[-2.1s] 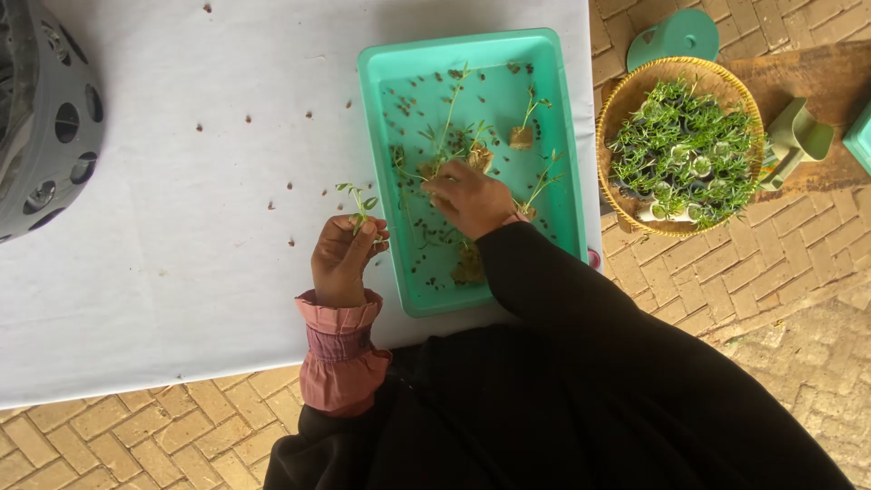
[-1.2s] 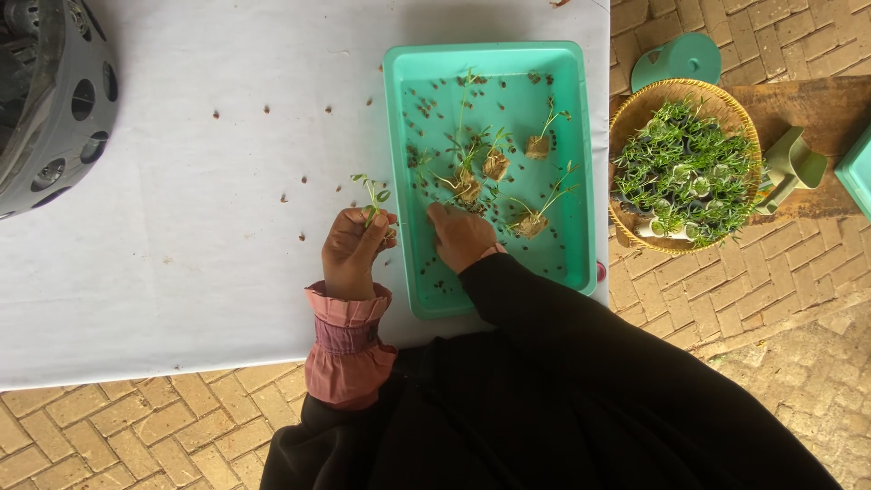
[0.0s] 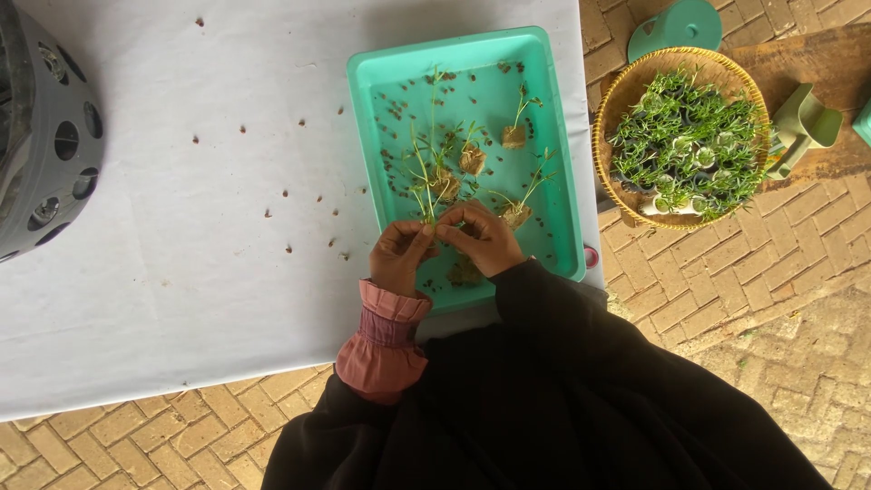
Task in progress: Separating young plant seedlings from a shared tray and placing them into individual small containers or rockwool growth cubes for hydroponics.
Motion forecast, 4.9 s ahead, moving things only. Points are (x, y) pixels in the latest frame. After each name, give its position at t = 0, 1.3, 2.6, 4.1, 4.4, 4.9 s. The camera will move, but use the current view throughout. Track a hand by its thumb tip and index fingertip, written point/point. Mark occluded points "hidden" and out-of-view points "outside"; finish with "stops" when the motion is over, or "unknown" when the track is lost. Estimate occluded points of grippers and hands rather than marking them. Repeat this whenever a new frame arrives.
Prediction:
bunch of green seedlings: (429, 211) (318, 226) (429, 228) (435, 228) stops
left hand: (425, 229)/(425, 230) (336, 248)/(337, 243) (421, 246)/(426, 239) (418, 243)/(414, 239) (422, 238)/(416, 232) (429, 241)/(424, 237)
right hand: (443, 230)/(442, 230) (446, 203)/(458, 179) (442, 263)/(443, 222) (452, 255)/(449, 225) (451, 260)/(444, 228) (451, 263)/(443, 229)

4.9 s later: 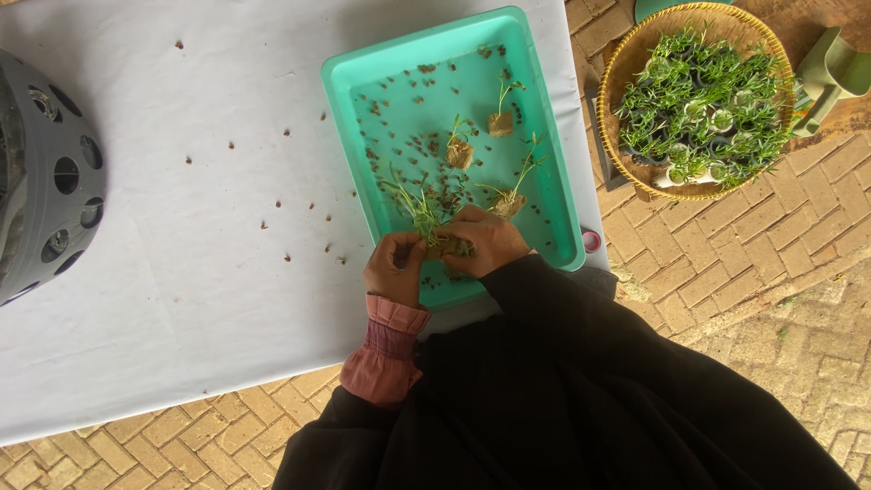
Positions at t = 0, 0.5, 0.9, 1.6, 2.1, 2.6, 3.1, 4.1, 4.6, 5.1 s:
bunch of green seedlings: (431, 227) (438, 222) (444, 221) (456, 225) (459, 216) (455, 219) (448, 223) (541, 210) (667, 238) (632, 304)
left hand: (422, 242)/(417, 238) (432, 243)/(427, 236) (436, 250)/(430, 234) (440, 253)/(437, 236) (441, 259)/(440, 225) (448, 248)/(440, 233) (451, 241)/(442, 232) (223, 313)/(195, 282) (38, 213)/outside (30, 199)/outside
right hand: (445, 262)/(434, 229) (444, 257)/(445, 235) (448, 244)/(448, 235) (447, 260)/(445, 240) (447, 243)/(450, 239) (451, 247)/(453, 233) (448, 250)/(460, 234) (516, 234)/(518, 224) (650, 226)/(654, 223) (597, 305)/(602, 294)

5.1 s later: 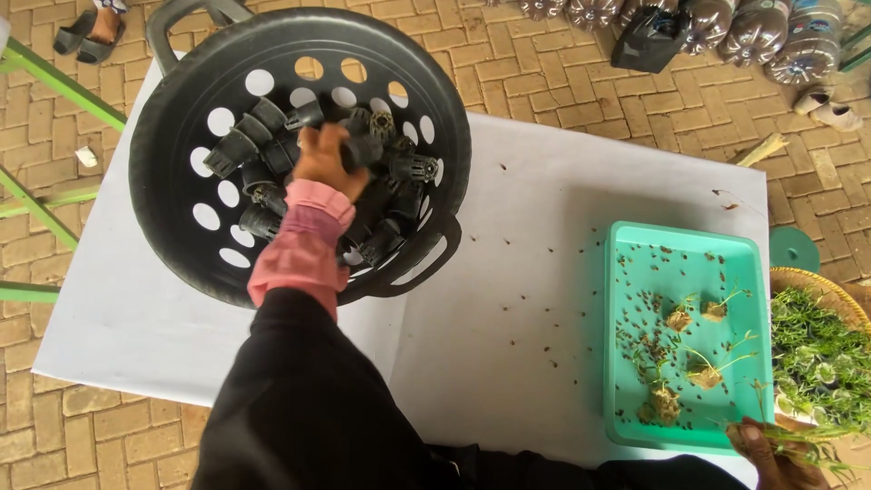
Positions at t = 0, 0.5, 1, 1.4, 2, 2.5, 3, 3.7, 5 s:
bunch of green seedlings: (789, 438) (800, 415) (719, 383) (754, 395) (741, 395) (722, 390) (716, 382) (700, 394) (749, 413)
small black net pot: (359, 147) (555, 288) (677, 372) (699, 383) (702, 381) (703, 384) (690, 371) (684, 378) (735, 398)
left hand: (363, 173)/(348, 135) (599, 316)/(611, 260) (729, 404)/(762, 362) (754, 414)/(800, 380) (769, 413)/(807, 378) (765, 412)/(810, 379) (759, 401)/(793, 363) (756, 406)/(785, 367) (809, 424)/(830, 378)
right hand: (752, 430)/(751, 422) (759, 401)/(765, 391) (731, 388)/(753, 374) (784, 408)/(798, 390) (793, 413)/(801, 395) (767, 395)/(785, 387) (807, 409)/(809, 387) (779, 421)/(777, 401) (820, 433)/(838, 383)

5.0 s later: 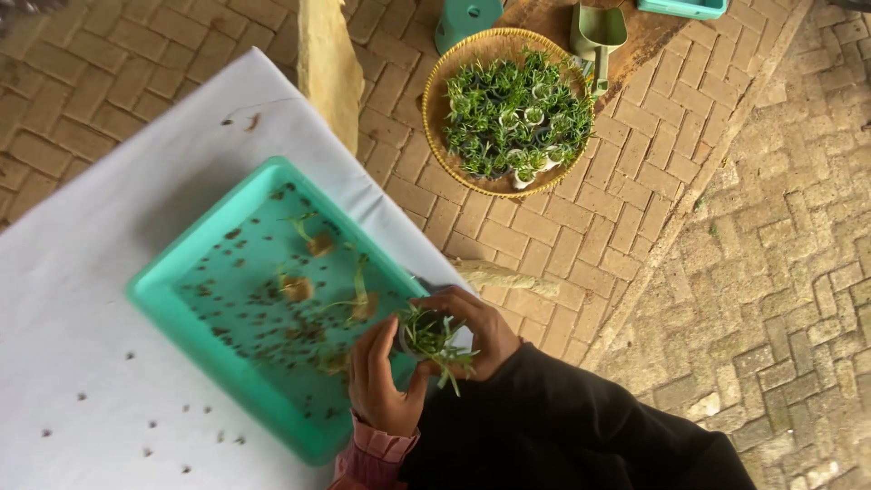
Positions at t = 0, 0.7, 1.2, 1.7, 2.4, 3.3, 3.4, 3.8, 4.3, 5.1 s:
bunch of green seedlings: (434, 339) (507, 202) (501, 183) (518, 186) stops
small black net pot: (422, 331) (507, 200) (501, 182) (518, 188) stops
rockwool cube with seedlings: (362, 308) (362, 308) (362, 308) (362, 308) (362, 308) (359, 332) (360, 331) (354, 345) (351, 375) (365, 366)
left hand: (427, 357)/(394, 322) (516, 305)/(510, 285) (512, 317)/(505, 297) (493, 311)/(491, 288) (251, 475)/(221, 465) (299, 459)/(273, 444) (304, 447)/(280, 430) (325, 412)/(315, 394) (332, 391)/(335, 366) (327, 392)/(317, 378)
right hand: (425, 372)/(418, 302) (496, 202)/(512, 183) (493, 191)/(510, 175) (513, 202)/(527, 185) (543, 267)/(553, 257) (368, 347)/(364, 303) (368, 348)/(363, 308) (363, 361)/(359, 325) (361, 399)/(336, 355) (373, 387)/(360, 349)

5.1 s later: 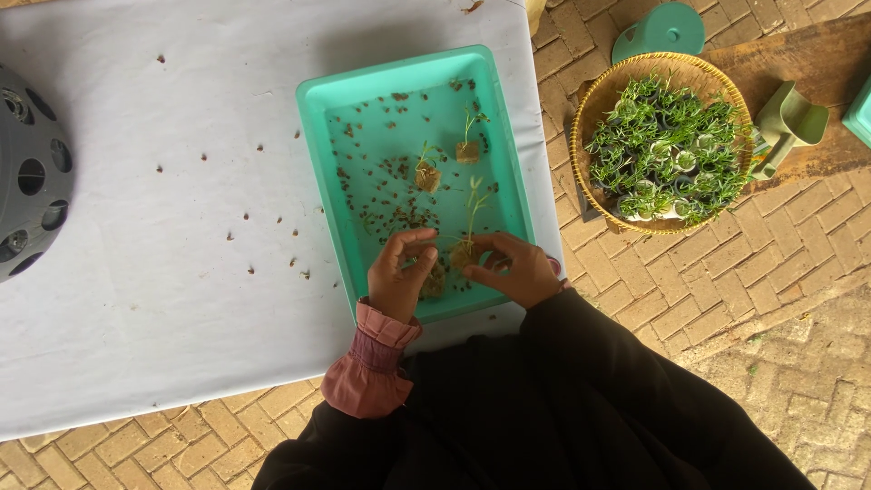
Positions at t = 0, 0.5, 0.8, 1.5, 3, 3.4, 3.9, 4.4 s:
rockwool cube with seedlings: (464, 256) (482, 224) (461, 235) stops
rockwool clump with sprouts: (433, 279) (433, 279) (425, 278) (415, 288) (417, 289) (407, 286) (419, 274) (428, 273)
left hand: (435, 253)/(432, 238) (385, 246)/(380, 236) (410, 274)/(407, 273) (406, 284)/(395, 276) (435, 286)/(430, 279) (411, 284)/(408, 274) (423, 276)/(420, 261) (435, 279)/(419, 273)
right hand: (467, 275)/(470, 239) (482, 240)/(487, 211) (465, 249)/(469, 213) (434, 256)/(425, 252) (465, 260)/(463, 252) (517, 229)/(517, 214) (472, 268)/(466, 254) (451, 270)/(448, 254)

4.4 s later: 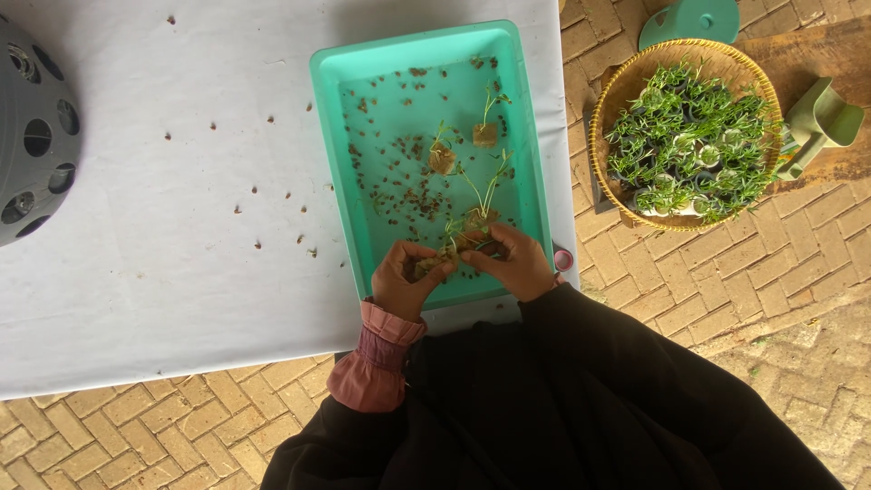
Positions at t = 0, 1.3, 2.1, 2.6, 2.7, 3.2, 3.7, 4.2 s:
rockwool clump with sprouts: (442, 260) (430, 248) (453, 249) (457, 251) (457, 251) (444, 250) (446, 253) (456, 270)
left hand: (448, 267)/(432, 259) (422, 242)/(419, 238) (432, 243)/(426, 238) (453, 262)/(443, 237) (459, 268)/(448, 238) (447, 266)/(441, 236) (441, 259)/(445, 233) (449, 280)/(447, 257)
right hand: (465, 258)/(463, 242) (518, 227)/(523, 208) (472, 257)/(476, 236) (467, 264)/(471, 232) (467, 264)/(471, 231) (462, 268)/(464, 246) (494, 256)/(494, 226) (468, 260)/(456, 250)

